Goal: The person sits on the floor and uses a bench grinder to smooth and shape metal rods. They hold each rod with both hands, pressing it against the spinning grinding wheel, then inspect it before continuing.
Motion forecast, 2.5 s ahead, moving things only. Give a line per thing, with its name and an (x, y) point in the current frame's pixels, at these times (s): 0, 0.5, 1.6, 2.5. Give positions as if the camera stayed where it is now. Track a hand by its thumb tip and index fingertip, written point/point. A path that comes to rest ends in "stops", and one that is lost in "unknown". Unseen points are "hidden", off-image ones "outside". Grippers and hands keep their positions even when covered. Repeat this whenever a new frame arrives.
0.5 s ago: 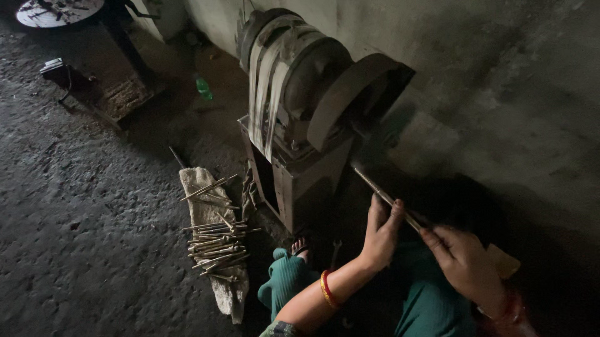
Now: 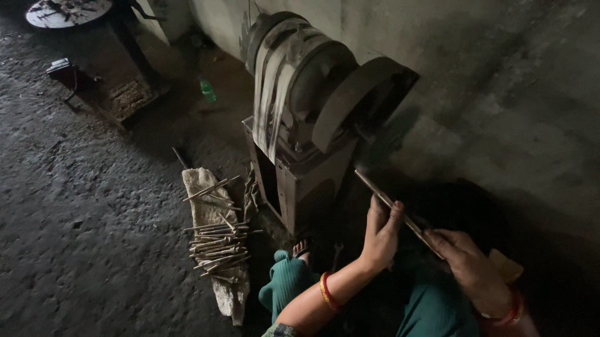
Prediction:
metal rod with threaded end: (397, 212) (396, 214) (446, 323) (317, 223)
left hand: (400, 203)/(399, 193) (399, 206)/(397, 204) (490, 322)/(490, 324) (339, 213)/(332, 217)
right hand: (433, 230)/(427, 252) (428, 237)/(421, 254) outside/(400, 336) (308, 273)/(304, 266)

